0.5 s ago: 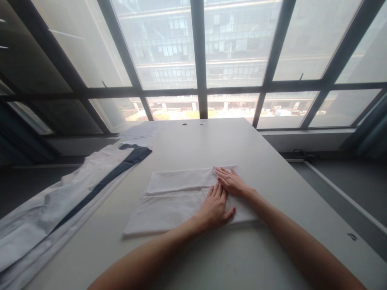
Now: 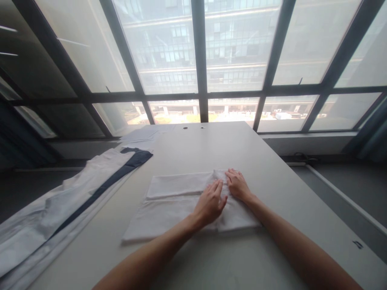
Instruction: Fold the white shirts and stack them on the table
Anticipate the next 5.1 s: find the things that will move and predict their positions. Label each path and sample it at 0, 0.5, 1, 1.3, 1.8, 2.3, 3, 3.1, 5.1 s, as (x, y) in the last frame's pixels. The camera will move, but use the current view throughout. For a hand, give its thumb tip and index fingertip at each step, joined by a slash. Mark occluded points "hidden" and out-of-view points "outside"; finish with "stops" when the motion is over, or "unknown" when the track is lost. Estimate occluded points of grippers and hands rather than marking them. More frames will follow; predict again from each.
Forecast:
left hand: (226, 196)/(224, 180) (214, 179)/(217, 172) (214, 168)/(214, 166) (215, 169)/(218, 164) (223, 178)/(224, 171) (212, 172)/(212, 164) (221, 180)/(222, 172) (221, 180)/(222, 171) (150, 200)/(143, 205)
right hand: (228, 177)/(224, 172) (227, 177)/(224, 173) (226, 177)/(223, 172) (223, 179)/(221, 173) (227, 177)/(225, 169) (221, 184)/(222, 173) (232, 175)/(232, 169) (235, 173)/(236, 168) (225, 182)/(225, 176)

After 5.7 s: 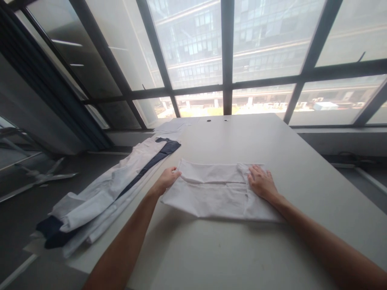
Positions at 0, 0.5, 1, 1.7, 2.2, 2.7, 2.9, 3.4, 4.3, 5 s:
white shirt: (219, 190) (235, 191) (238, 190) stops
left hand: (184, 173)/(182, 173) (218, 168)/(216, 162) (226, 182)/(225, 171) (233, 174)/(232, 166) (234, 170)/(234, 163) (239, 201)/(238, 183) (242, 205)/(240, 185) (219, 176)/(215, 166) (241, 205)/(237, 185) (236, 173)/(234, 165)

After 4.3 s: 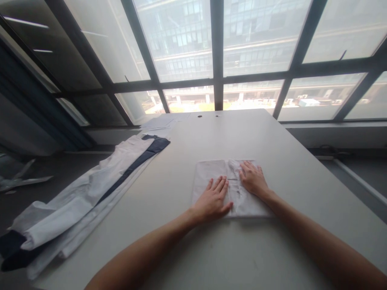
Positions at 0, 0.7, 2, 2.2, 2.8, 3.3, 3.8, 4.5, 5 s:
white shirt: (231, 188) (231, 188) (237, 188) (235, 188) (235, 187) (231, 186) (228, 185) (217, 188) (211, 187)
left hand: (233, 203)/(229, 182) (228, 170)/(226, 162) (242, 184)/(241, 174) (245, 189)/(241, 173) (238, 179)/(234, 166) (229, 183)/(228, 169) (230, 207)/(227, 183) (222, 188)/(223, 176) (203, 170)/(205, 166)

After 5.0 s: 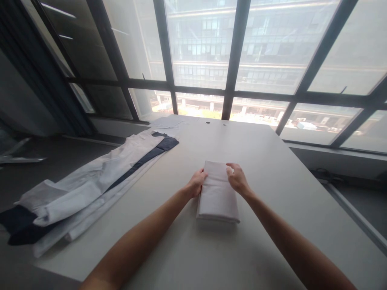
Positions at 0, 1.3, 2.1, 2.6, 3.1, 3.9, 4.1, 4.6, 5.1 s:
white shirt: (218, 191) (224, 194) (223, 192) (225, 193) (223, 195) (242, 177) (249, 177) (253, 172) (254, 173)
left hand: (212, 173)/(213, 169) (210, 174)/(209, 169) (220, 173)/(222, 166) (218, 170)/(218, 163) (217, 171)/(218, 165) (190, 153)/(194, 152) (190, 153)/(193, 152) (200, 156)/(201, 154) (229, 182)/(231, 172)
right hand: (227, 168)/(225, 164) (237, 181)/(231, 171) (216, 203)/(223, 184) (223, 211)/(217, 199) (235, 199)/(244, 187) (244, 192)/(240, 182) (237, 190)/(240, 178) (245, 185)/(247, 176) (269, 198)/(268, 186)

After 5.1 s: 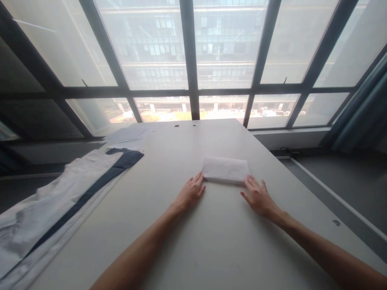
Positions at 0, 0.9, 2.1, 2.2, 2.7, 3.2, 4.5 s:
white shirt: (226, 170) (231, 150) (241, 140) stops
left hand: (203, 186)/(204, 174) (197, 178)/(200, 175) (198, 180)/(201, 176) (199, 180)/(201, 176) (200, 182)/(203, 179) (200, 185)/(204, 181) (191, 181)/(194, 174)
right hand: (242, 190)/(241, 179) (235, 155)/(234, 156) (225, 149)/(227, 145) (221, 153)/(223, 149) (213, 174)/(215, 169) (211, 180)/(212, 172) (213, 181)/(213, 174)

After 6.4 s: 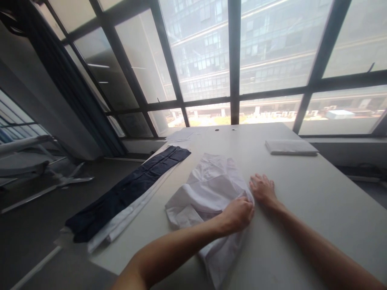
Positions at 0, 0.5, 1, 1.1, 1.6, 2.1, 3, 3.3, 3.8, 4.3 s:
white shirt: (210, 203) (222, 204) (221, 204) (222, 203) (223, 202) (227, 203) (232, 206) (233, 204) (230, 202) (232, 193)
left hand: (253, 210)/(252, 215) (211, 177)/(214, 172) (208, 179)/(209, 172) (210, 183)/(212, 175) unknown
right hand: (252, 182)/(251, 178) (242, 187)/(237, 188) (250, 182)/(248, 175) (251, 179)/(248, 174) (249, 176)/(251, 187) (257, 177)/(259, 183) (270, 169)/(269, 165) (276, 167)/(273, 166) (239, 193)/(239, 186) (248, 183)/(245, 175)

